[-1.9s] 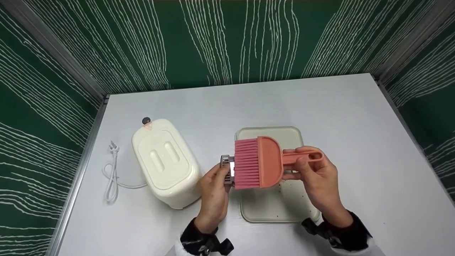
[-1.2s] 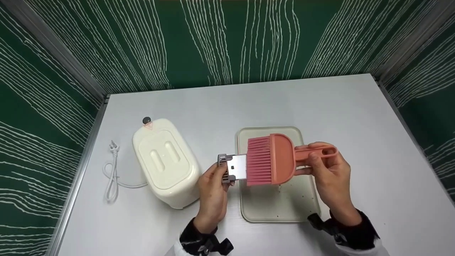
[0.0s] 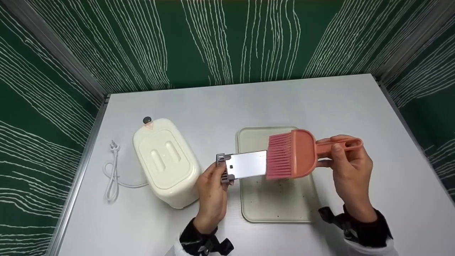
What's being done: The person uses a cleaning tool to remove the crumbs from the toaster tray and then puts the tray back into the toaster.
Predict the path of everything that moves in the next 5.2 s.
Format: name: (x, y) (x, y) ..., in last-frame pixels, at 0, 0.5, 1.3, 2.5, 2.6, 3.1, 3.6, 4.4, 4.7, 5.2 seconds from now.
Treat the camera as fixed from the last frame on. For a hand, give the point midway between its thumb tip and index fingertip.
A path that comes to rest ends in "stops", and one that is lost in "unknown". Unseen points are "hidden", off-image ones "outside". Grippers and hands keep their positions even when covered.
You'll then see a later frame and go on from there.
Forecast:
pink hand brush: (304, 153) (311, 152) (317, 158) (288, 156) (284, 158) (275, 163) (282, 162) (298, 158) (304, 156) (312, 154)
metal toaster crumb tray: (248, 164) (249, 163) (248, 162) (242, 167) (239, 167) (234, 170) (241, 169) (248, 167) stops
right hand: (340, 141) (347, 139) (353, 140) (328, 147) (323, 149) (311, 154) (318, 152) (333, 145) (340, 143) (348, 141)

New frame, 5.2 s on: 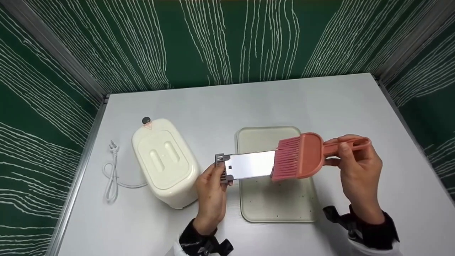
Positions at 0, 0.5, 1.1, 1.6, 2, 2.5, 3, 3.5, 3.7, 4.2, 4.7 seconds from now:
pink hand brush: (311, 154) (316, 158) (320, 162) (308, 149) (289, 154) (276, 163) (278, 164) (285, 161) (290, 160) (298, 157) (306, 155)
metal toaster crumb tray: (249, 165) (248, 162) (248, 161) (247, 161) (242, 165) (235, 172) (237, 171) (243, 169) (244, 168) (248, 167) (249, 166)
left hand: (235, 161) (233, 160) (233, 159) (234, 160) (239, 161) (246, 163) (244, 163) (240, 162) (238, 162) stops
right hand: (347, 141) (351, 140) (357, 142) (350, 140) (328, 146) (313, 154) (313, 155) (322, 150) (325, 149) (333, 145) (341, 143)

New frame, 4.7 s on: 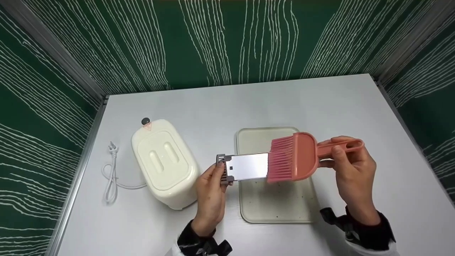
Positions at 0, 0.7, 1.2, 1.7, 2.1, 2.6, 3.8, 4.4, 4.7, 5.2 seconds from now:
pink hand brush: (305, 155) (315, 154) (316, 158) (318, 161) (322, 164) (304, 155) (284, 162) (296, 158) (300, 158) (308, 155)
metal toaster crumb tray: (249, 166) (248, 164) (248, 163) (248, 162) (248, 161) (248, 161) (240, 169) (245, 167) stops
right hand: (341, 143) (350, 139) (351, 142) (355, 142) (359, 144) (346, 145) (320, 151) (332, 146) (337, 146) (345, 144)

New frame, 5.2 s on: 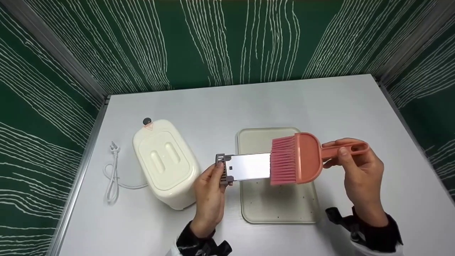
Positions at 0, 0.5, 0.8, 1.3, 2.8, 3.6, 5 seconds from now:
pink hand brush: (309, 156) (315, 156) (319, 157) (321, 164) (332, 146) (349, 152) (353, 167)
left hand: (235, 162) (234, 161) (232, 161) (231, 161) (234, 163) (235, 168) (238, 172)
right hand: (347, 145) (352, 145) (356, 145) (355, 148) (359, 148) (366, 168) (360, 187)

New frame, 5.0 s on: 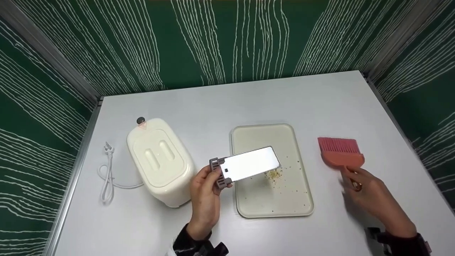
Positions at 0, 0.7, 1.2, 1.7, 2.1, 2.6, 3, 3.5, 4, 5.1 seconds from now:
metal toaster crumb tray: (246, 165) (244, 166) (244, 166) (249, 160) (254, 160) (256, 166) (256, 170) (257, 169) (247, 177) (226, 205)
left hand: (231, 166) (230, 167) (230, 169) (236, 170) (244, 174) (256, 181) (263, 185) (246, 183) (203, 176) (171, 169)
right hand: (351, 178) (352, 179) (351, 182) (320, 174) (289, 181) (271, 191) (268, 197) (272, 194) (268, 199) (251, 224)

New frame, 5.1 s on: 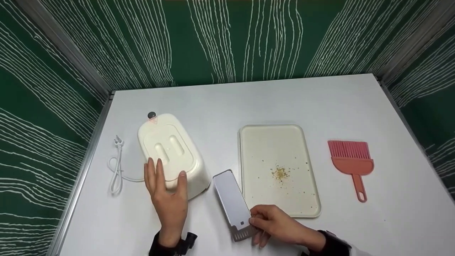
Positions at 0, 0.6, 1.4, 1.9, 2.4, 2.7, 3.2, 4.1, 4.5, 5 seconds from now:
metal toaster crumb tray: (233, 203) (226, 212) (217, 220) (211, 222) (210, 219) (208, 216) (205, 214) (203, 211) (202, 208) (200, 206)
right hand: (257, 223) (251, 229) (243, 236) (237, 237) (234, 233) (232, 230) (228, 224) (223, 218) (220, 212) (218, 206)

